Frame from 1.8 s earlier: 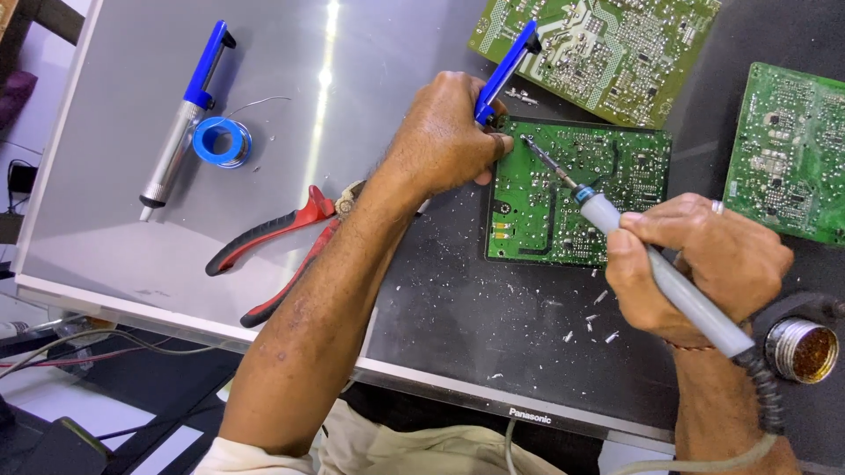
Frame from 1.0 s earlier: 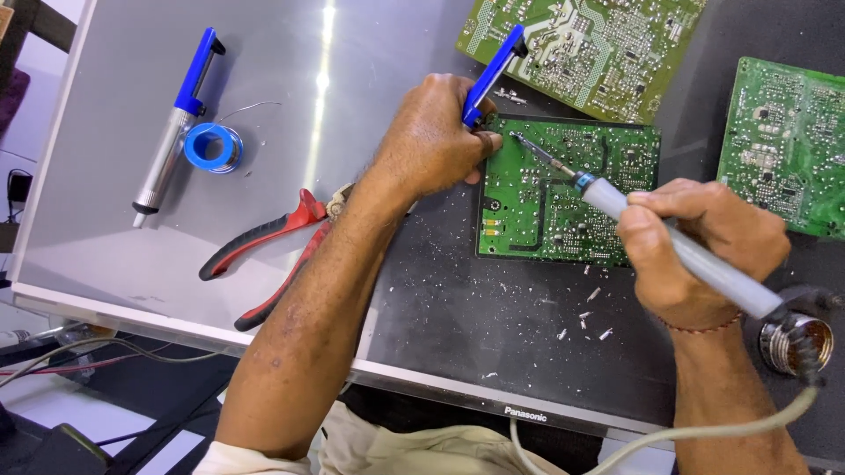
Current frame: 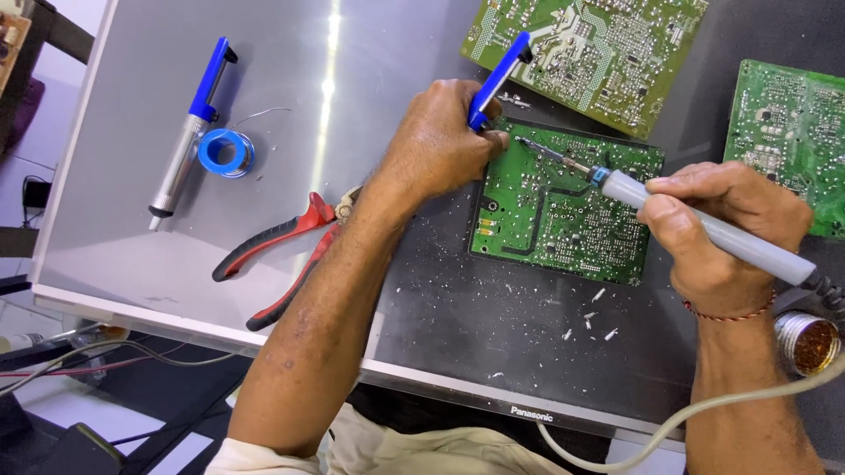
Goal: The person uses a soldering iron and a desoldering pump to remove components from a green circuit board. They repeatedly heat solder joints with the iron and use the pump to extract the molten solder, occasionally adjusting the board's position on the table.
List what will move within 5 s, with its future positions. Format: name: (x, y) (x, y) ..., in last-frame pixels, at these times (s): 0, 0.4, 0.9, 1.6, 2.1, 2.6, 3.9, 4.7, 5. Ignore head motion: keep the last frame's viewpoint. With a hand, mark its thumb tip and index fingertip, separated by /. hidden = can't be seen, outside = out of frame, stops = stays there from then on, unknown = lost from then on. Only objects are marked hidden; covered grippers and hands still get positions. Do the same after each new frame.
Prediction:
blue and silver desoldering pump: (473, 128) (437, 37) (494, 45) (422, 18) (455, 39) (449, 57) (412, 59) (439, 62) (442, 61)
left hand: (503, 138)/(494, 132) outside outside/(502, 53) outside outside (471, 21)/outside (407, 12)/(380, 13) (450, 28)/(422, 22) (456, 31)/(433, 25)

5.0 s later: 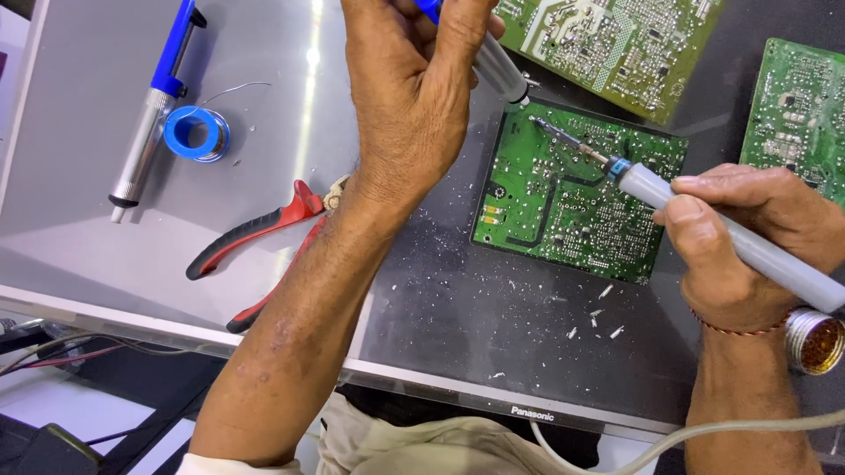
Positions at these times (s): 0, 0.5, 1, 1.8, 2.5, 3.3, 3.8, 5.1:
grey soldering iron: (683, 206) (688, 217) (686, 217) (678, 215) (683, 213) (682, 213) (683, 214) (697, 218)
blue and silver desoldering pump: (456, 26) (428, 29) (408, 60) (467, 36) (469, 38) (476, 44) (483, 46) (500, 54)
left hand: outside outside outside outside (491, 8)/outside (503, 15)/outside (515, 24)/outside (530, 36)/outside
right hand: (687, 191)/(690, 185) (684, 203)/(684, 190) (684, 196)/(686, 193) (674, 202)/(682, 186) (683, 204)/(692, 197) (684, 202)/(696, 199) (684, 202)/(693, 195) (703, 204)/(718, 201)

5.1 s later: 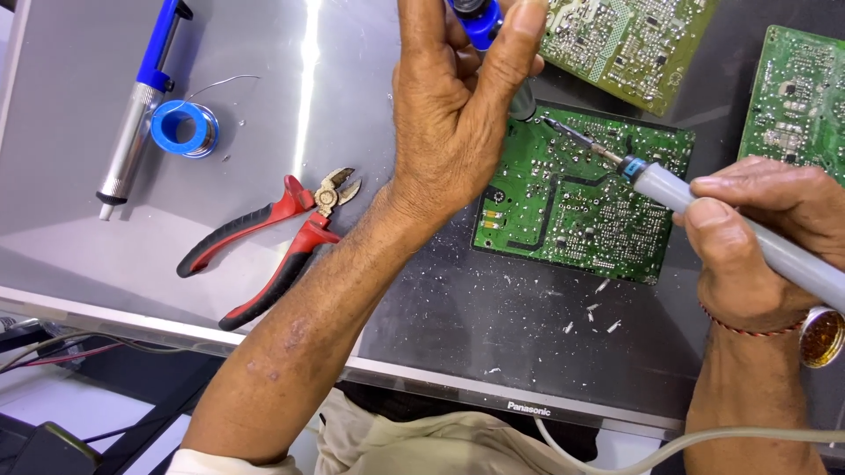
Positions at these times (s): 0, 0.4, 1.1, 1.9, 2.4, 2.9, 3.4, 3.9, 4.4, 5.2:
grey soldering iron: (697, 211) (708, 210) (692, 199) (690, 203) (686, 204) (690, 204) (688, 204) (699, 185) stops
blue and silver desoldering pump: (494, 42) (428, 11) (476, 86) (482, 107) stops
left hand: (524, 23)/outside outside (520, 91)/(491, 64) (502, 125)/(496, 84) (503, 126)/(490, 92) (508, 128)/(493, 94) (510, 132)/(493, 95) (515, 135)/(506, 100) stops
right hand: (704, 196)/(719, 194) (717, 197)/(730, 192) (698, 180)/(701, 177) (689, 188)/(696, 181) (692, 186)/(695, 179) (693, 188)/(693, 181) (693, 186)/(695, 177) (702, 168)/(704, 158) (713, 171)/(715, 160) (709, 172)/(708, 161)

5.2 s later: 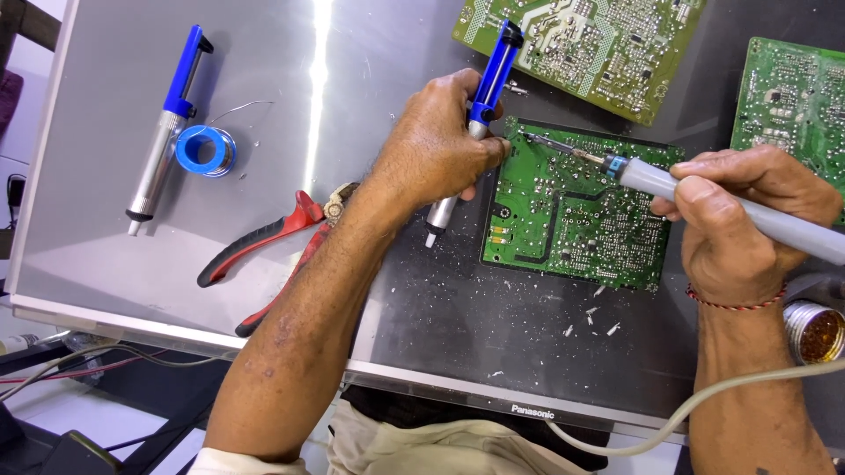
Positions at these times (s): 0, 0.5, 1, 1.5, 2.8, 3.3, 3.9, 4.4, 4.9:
grey soldering iron: (685, 195) (685, 194) (684, 194) (685, 195) (730, 201) (738, 194) (728, 184) stops
blue and silver desoldering pump: (478, 129) (477, 130) (477, 130) (478, 129) (471, 122) (408, 61) (444, 317) (483, 401) (479, 355)
left hand: (508, 149)/(498, 116) (508, 148)/(498, 114) (504, 150)/(498, 113) (505, 147)/(498, 116) (511, 135)/(493, 117) outside/(430, 15) (475, 329)/(481, 320) (496, 403)/(516, 372) (492, 368)/(545, 285)
right hand: (689, 178)/(689, 167) (691, 176)/(691, 165) (689, 179)/(691, 167) (691, 178)/(690, 168) (744, 187)/(749, 181) (753, 182)/(759, 170) (741, 166)/(741, 160) (740, 164)/(734, 156) (737, 169)/(715, 150)

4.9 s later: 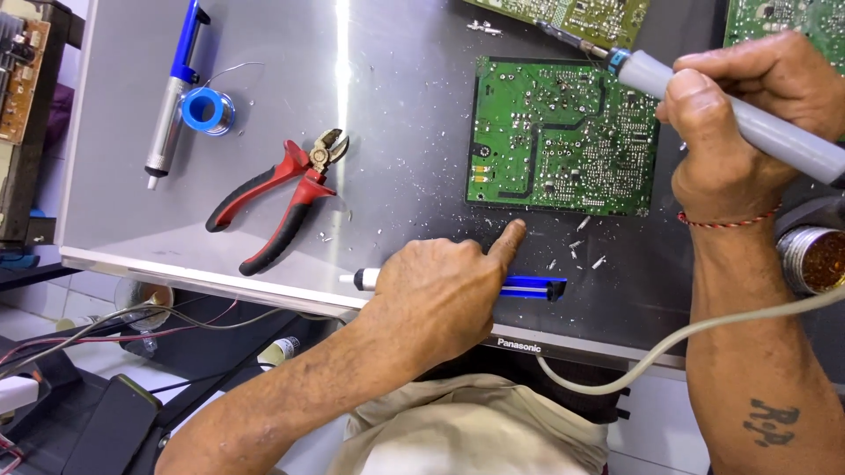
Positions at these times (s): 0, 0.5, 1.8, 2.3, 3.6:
grey soldering iron: (687, 92) (690, 97) (674, 98) stops
blue and silver desoldering pump: (456, 284) (424, 192) (329, 240) (354, 243) (344, 246)
left hand: (467, 293)/(520, 216) (464, 213)/(479, 201) (379, 235)/(351, 259) (374, 237)/(365, 237) (367, 237)/(365, 228)
right hand: (696, 72)/(678, 59) (696, 71)/(694, 61) (686, 91)/(680, 76) (681, 83)/(678, 69) (682, 92)/(679, 80)

